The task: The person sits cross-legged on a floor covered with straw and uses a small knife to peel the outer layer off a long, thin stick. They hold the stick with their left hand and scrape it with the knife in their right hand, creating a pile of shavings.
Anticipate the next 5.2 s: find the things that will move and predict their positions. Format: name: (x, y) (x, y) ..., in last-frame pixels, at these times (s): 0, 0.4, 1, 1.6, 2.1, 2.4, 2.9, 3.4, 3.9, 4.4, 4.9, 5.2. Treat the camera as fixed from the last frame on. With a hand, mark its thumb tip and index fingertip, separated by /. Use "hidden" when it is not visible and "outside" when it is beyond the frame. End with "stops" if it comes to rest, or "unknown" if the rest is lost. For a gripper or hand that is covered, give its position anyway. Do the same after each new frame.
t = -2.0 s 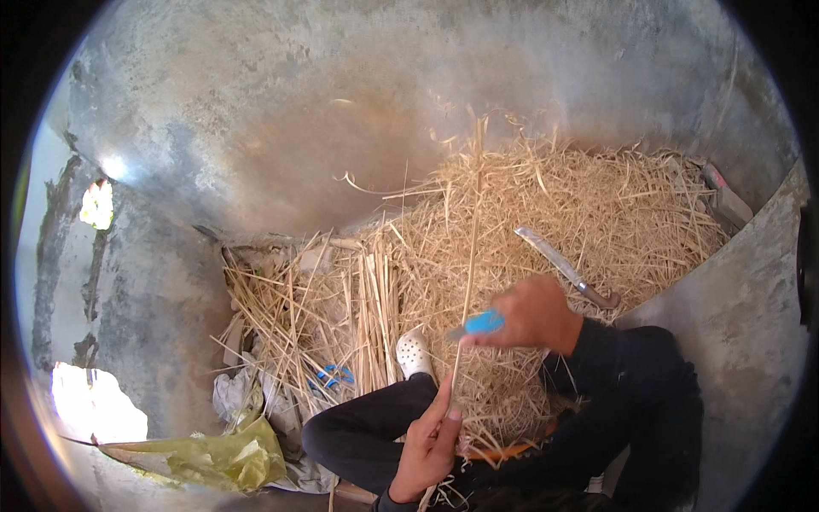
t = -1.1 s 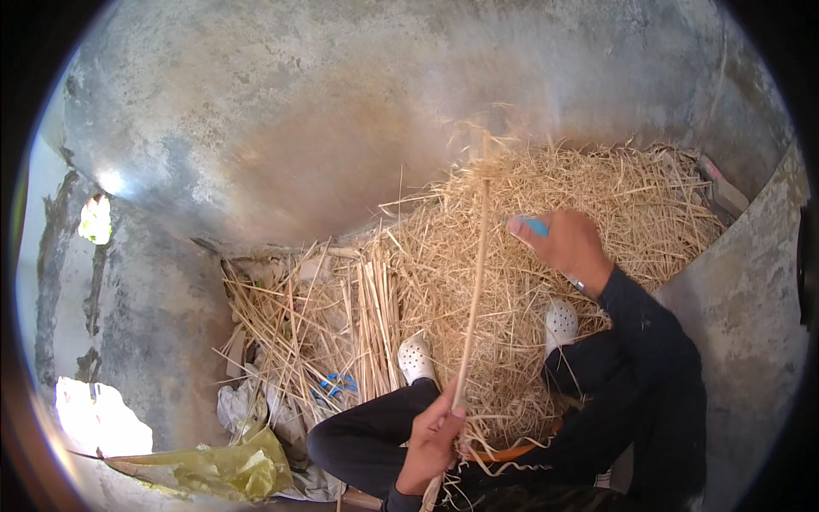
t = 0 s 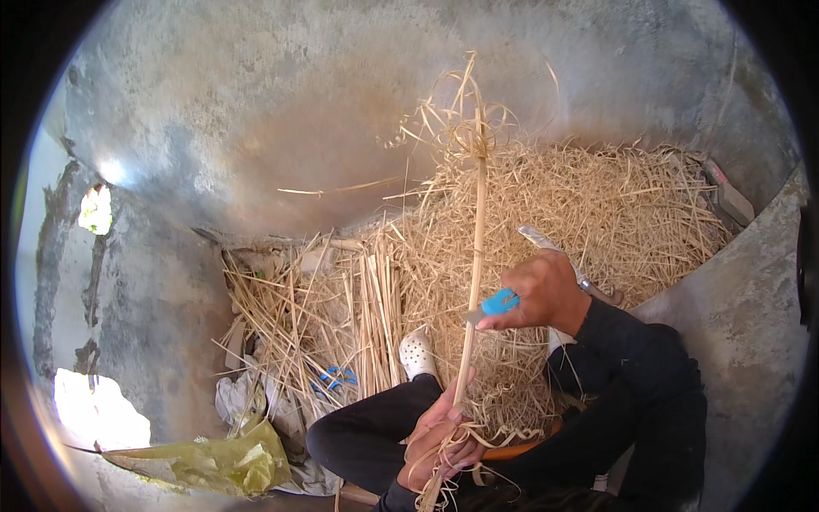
long thin bamboo strip: (473, 305) (487, 302) (469, 288) (480, 298) (480, 300) (492, 310) (499, 313) (475, 299) (475, 293) (522, 312) (468, 305) (477, 308)
blue utility knife: (502, 302) (519, 244) (498, 324) (513, 277) (513, 271) (528, 232) (546, 203) (506, 295) (505, 304) (581, 188) (506, 282) (512, 258)
left hand: (456, 408)/(470, 374) (471, 416)/(481, 382) (445, 398)/(462, 363) (458, 408)/(479, 368) (464, 415)/(482, 376) (468, 421)/(484, 385) (473, 412)/(483, 382) (451, 393)/(470, 357) (451, 406)/(478, 364) (479, 418)/(506, 388) (448, 396)/(468, 364) (454, 407)/(476, 374)
right hand: (481, 329)/(528, 297) (496, 265)/(541, 252) (486, 337)/(522, 309) (492, 306)/(537, 276) (494, 291)/(539, 266) (503, 259)/(543, 246) (538, 180)/(568, 223) (484, 330)/(523, 301) (490, 320)/(528, 289) (559, 177)/(575, 214) (485, 315)/(524, 290) (491, 277)/(531, 263)

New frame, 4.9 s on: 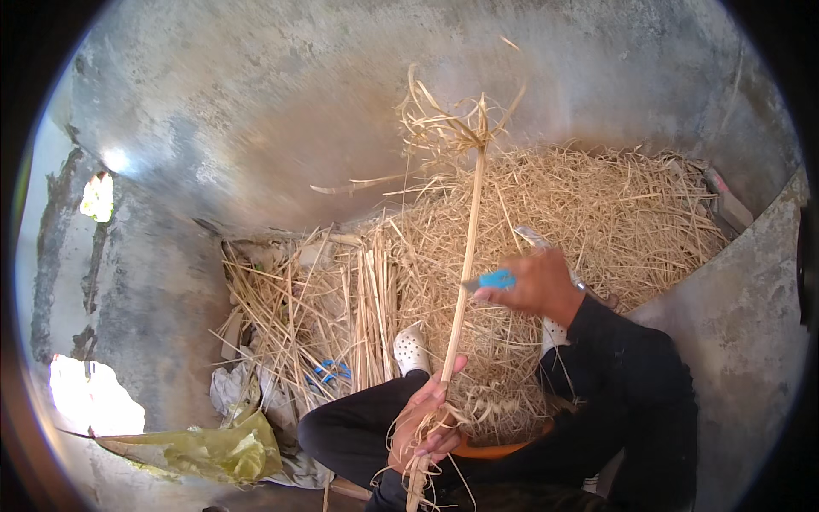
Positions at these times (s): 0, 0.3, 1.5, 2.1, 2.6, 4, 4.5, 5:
long thin bamboo strip: (461, 301) (470, 304) (469, 297) (508, 306) (469, 298) (466, 316) (453, 311) (500, 323)
blue utility knife: (499, 279) (507, 256) (512, 254) (552, 190) (486, 313) (510, 255) (475, 323) (553, 197)
left hand: (437, 391)/(458, 359) (443, 401)/(466, 369) (440, 397)/(466, 363) (462, 418)/(488, 390) (456, 386)/(457, 357) (453, 411)/(446, 378) (446, 409)/(440, 376) (468, 432)/(470, 413)
right hand: (477, 311)/(517, 288) (484, 274)/(525, 262) (488, 285)/(521, 273) (525, 202)/(560, 221) (476, 316)/(509, 297) (483, 280)/(520, 280) (463, 334)/(505, 312) (524, 203)/(556, 218)

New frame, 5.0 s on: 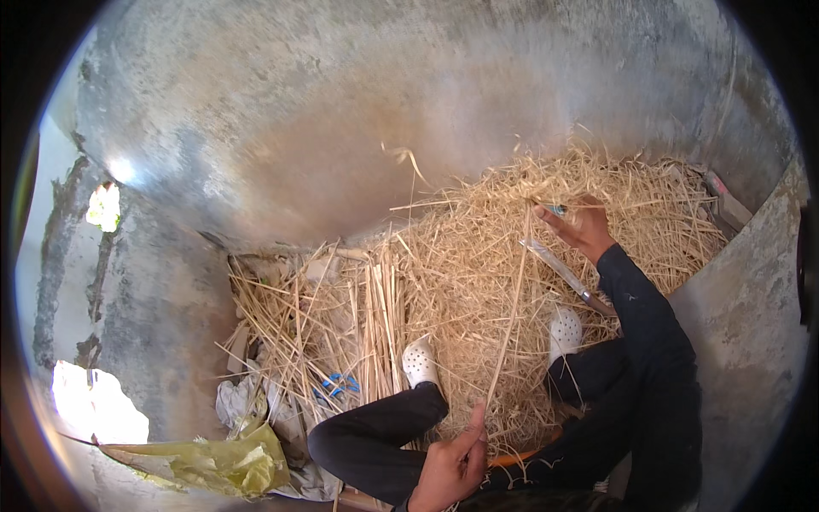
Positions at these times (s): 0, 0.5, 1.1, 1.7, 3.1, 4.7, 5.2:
long thin bamboo strip: (509, 333) (459, 317) (483, 309) (473, 308) (481, 323) (375, 280) (267, 159)
blue utility knife: (557, 210) (497, 329) (524, 243) (486, 333) (501, 311) (545, 237) (536, 270)
left hand: (482, 440)/(483, 422) (449, 398)/(447, 372) (476, 426)/(468, 396) (476, 432)/(466, 394) (465, 432)/(457, 401) (384, 340)/(396, 326) (292, 173)/(307, 154)
right hand: (529, 217)/(560, 231) (484, 338)/(526, 319) (498, 272)/(535, 272) (478, 336)/(516, 322) (486, 321)/(520, 306) (522, 236)/(555, 257) (509, 275)/(535, 286)

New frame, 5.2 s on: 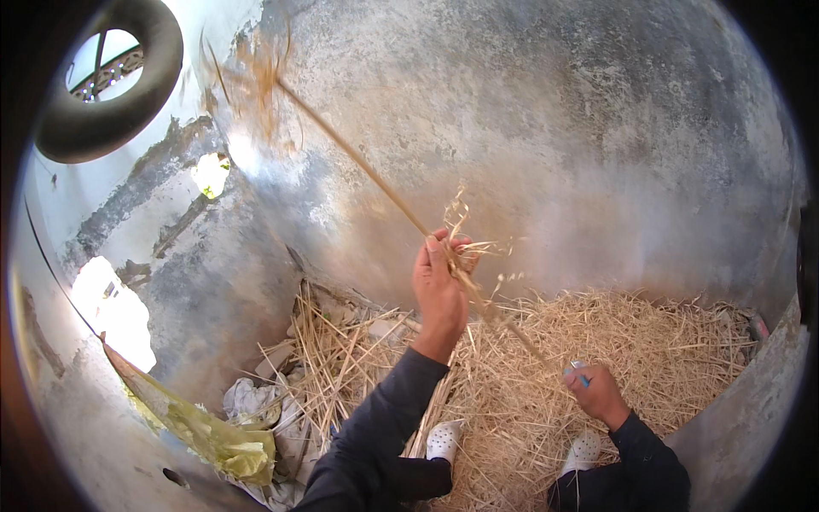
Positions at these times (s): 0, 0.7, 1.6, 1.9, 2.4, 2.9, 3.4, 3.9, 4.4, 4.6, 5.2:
long thin bamboo strip: (416, 224) (543, 329) (566, 354) (540, 334) (553, 374) (560, 338) (541, 350) (550, 366) (550, 366) (551, 372) (559, 372)
blue utility knife: (584, 379) (651, 331) (647, 334) (542, 405) (574, 368) (542, 409) (525, 420) (573, 369) (548, 401) (571, 364) (585, 353)
left hand: (432, 243)/(446, 233) (539, 341)/(545, 335) (491, 454)/(493, 457) (500, 431)/(508, 421) (508, 446)/(519, 442) (507, 439)/(512, 423) (495, 450)/(500, 436) (497, 465)/(499, 456) (492, 473)/(494, 467) (487, 477)/(489, 472) (487, 467)/(491, 455)
right hand: (562, 377)/(578, 394) (647, 311)/(627, 322) (652, 306)/(632, 322) (525, 418)/(555, 410) (547, 389)/(581, 391) (523, 428)/(563, 404) (510, 431)/(547, 418) (556, 378)/(585, 383) (530, 414)/(558, 413) (554, 368)/(582, 380) (556, 371)/(587, 382)

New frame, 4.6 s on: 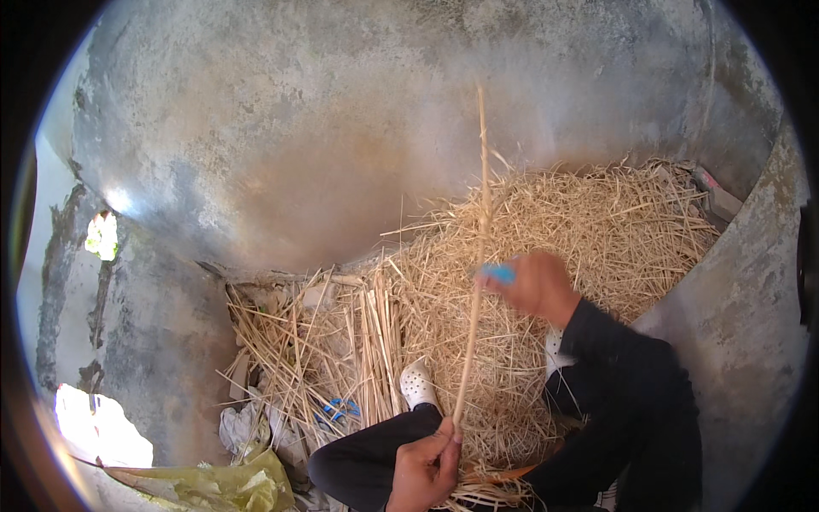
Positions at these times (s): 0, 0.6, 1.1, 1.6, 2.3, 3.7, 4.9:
long thin bamboo strip: (477, 292) (487, 289) (465, 282) (468, 292) (455, 286) (488, 292) (477, 281)
blue utility knife: (499, 274) (512, 255) (495, 275) (479, 328) (473, 358) (518, 246) (512, 310)
left hand: (454, 435)/(456, 426) (450, 422)/(449, 407) (453, 400)/(451, 392) (451, 413)/(450, 404) (448, 407)/(455, 390) (451, 439)/(448, 421) (447, 427)/(452, 412)
right hand: (479, 286)/(521, 286) (484, 287)/(528, 286) (469, 304)/(515, 299) (467, 341)/(505, 328) (457, 374)/(497, 349) (495, 260)/(526, 268) (490, 331)/(525, 321)

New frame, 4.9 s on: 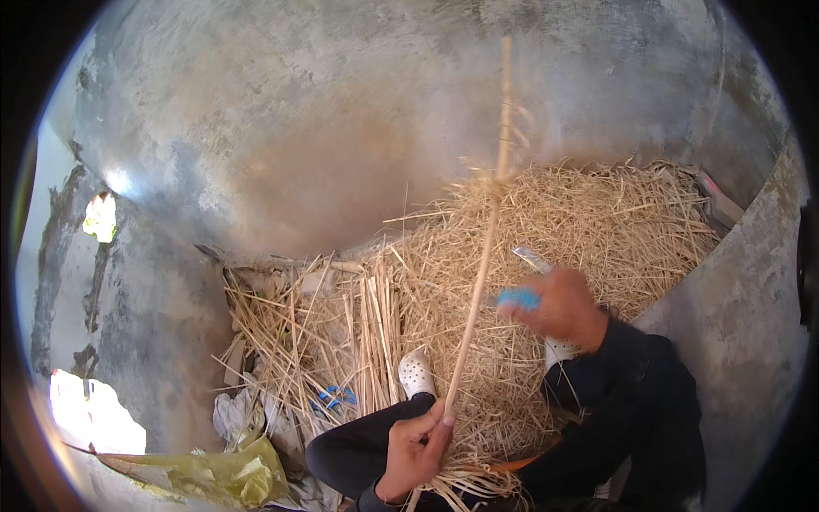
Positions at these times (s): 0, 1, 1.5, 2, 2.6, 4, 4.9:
long thin bamboo strip: (484, 269) (482, 266) (491, 279) (507, 288) (486, 279) (476, 301) (456, 283)
blue utility knife: (520, 298) (491, 345) (519, 273) (547, 216) (503, 310) (508, 273) (483, 330)
left hand: (451, 416)/(456, 401) (465, 398)/(467, 376) (467, 411)/(473, 389) (472, 424)/(477, 403) (463, 399)/(473, 378) (456, 426)/(454, 419) (452, 413)/(447, 395)
right hand: (499, 318)/(531, 311) (474, 373)/(514, 336) (497, 300)/(537, 291) (524, 220)/(562, 233) (484, 330)/(521, 314) (487, 288)/(530, 289) (465, 352)/(501, 334)

